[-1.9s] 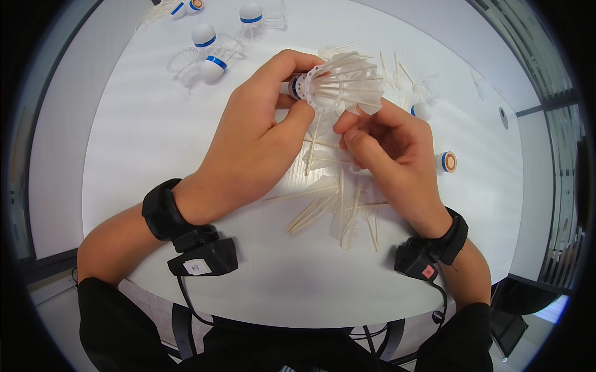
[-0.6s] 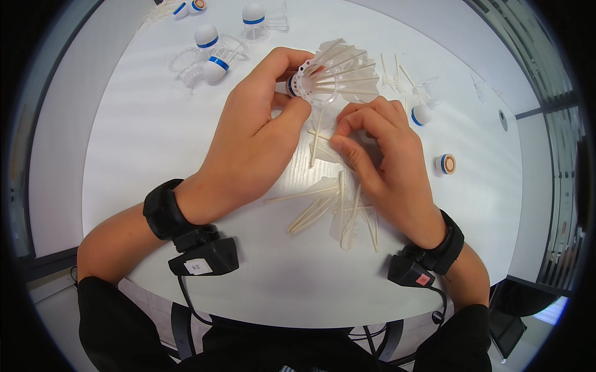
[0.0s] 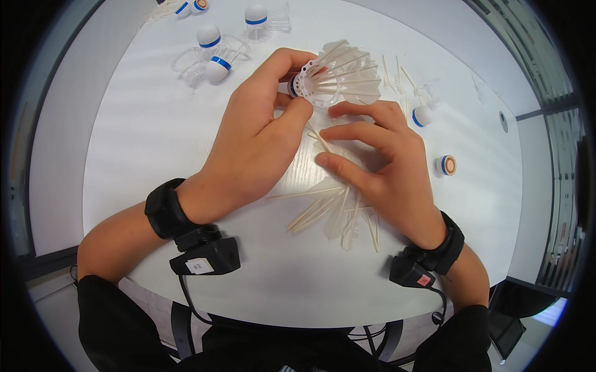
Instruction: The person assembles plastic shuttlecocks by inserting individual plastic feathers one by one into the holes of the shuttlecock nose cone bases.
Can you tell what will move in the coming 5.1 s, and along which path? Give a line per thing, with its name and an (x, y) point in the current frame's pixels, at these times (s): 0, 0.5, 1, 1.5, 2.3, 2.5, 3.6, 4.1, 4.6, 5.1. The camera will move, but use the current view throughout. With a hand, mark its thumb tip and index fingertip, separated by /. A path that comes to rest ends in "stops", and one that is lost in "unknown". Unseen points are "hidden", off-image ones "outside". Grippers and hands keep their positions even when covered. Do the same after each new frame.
partly feathered white shuttlecock with blue band: (332, 77) (322, 64) (326, 63) (319, 60) (318, 55) (325, 60) (319, 57) (324, 58) (329, 62) (330, 61)
white plastic feather: (322, 141) (342, 112) (331, 127) (338, 115) (345, 109) (348, 111) (371, 107) (367, 108) (366, 111) (363, 113)
left hand: (300, 99)/(315, 68) (301, 91)/(314, 66) (303, 98)/(312, 64) (300, 99)/(311, 64) (307, 99)/(320, 68) (310, 100)/(327, 69) (309, 97)/(322, 67) (313, 102)/(323, 71) stops
right hand: (331, 157)/(331, 134) (360, 120)/(359, 113) (345, 139)/(330, 117) (352, 124)/(335, 114) (351, 127)/(343, 110) (351, 126)/(342, 116) (360, 120)/(358, 115) (355, 124)/(347, 119) (353, 126)/(346, 121) (352, 128)/(347, 125)

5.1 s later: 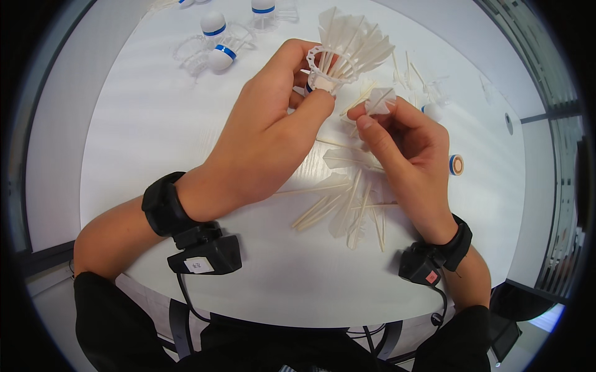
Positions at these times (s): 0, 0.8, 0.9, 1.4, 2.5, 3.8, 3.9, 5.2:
partly feathered white shuttlecock with blue band: (340, 54) (343, 59) (343, 59) (343, 60) (345, 59) (349, 64) (350, 65) (355, 72)

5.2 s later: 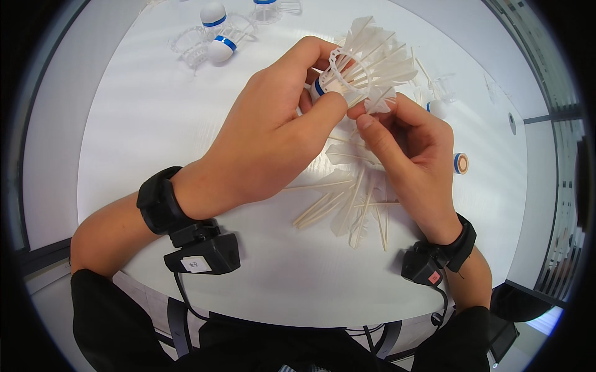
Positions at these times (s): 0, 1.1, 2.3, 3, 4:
white plastic feather: (374, 107) (383, 105) (388, 109) stops
right hand: (360, 124)/(360, 118) (368, 118)/(360, 109) (375, 113)/(365, 108) stops

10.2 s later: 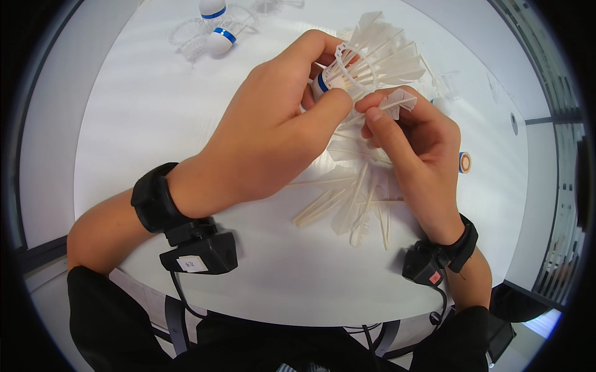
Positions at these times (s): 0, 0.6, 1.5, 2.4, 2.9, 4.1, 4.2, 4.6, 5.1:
partly feathered white shuttlecock with blue band: (366, 60) (366, 58) (367, 68) (367, 80) (367, 88) (363, 95) (363, 99) (367, 96) (366, 103)
white plastic feather: (385, 108) (385, 106) (430, 90) (428, 111) (423, 115) (429, 128) stops
left hand: (333, 98)/(348, 68) (330, 99)/(347, 67) (347, 111)/(341, 61) (347, 120)/(351, 78) (346, 125)/(354, 85) (358, 119)/(355, 89) (357, 120)/(355, 93) (357, 119)/(359, 90) (360, 124)/(357, 96)
right hand: (372, 116)/(360, 112) (374, 115)/(364, 111) (443, 85)/(414, 76) (412, 111)/(449, 88) (410, 113)/(449, 94) (414, 123)/(441, 110) (413, 121)/(442, 111) (410, 121)/(445, 116) (408, 124)/(443, 119)

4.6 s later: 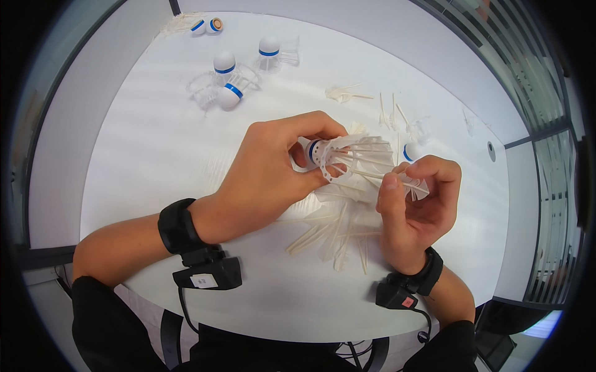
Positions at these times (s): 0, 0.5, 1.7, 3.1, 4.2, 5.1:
white plastic feather: (393, 181) (392, 183) (374, 181) (365, 183) (365, 182) (358, 170)
right hand: (379, 176)/(408, 170) (378, 179)/(406, 173) (409, 185)/(398, 166) (390, 195)/(398, 179) (395, 189)/(397, 175) (373, 178)/(385, 163)

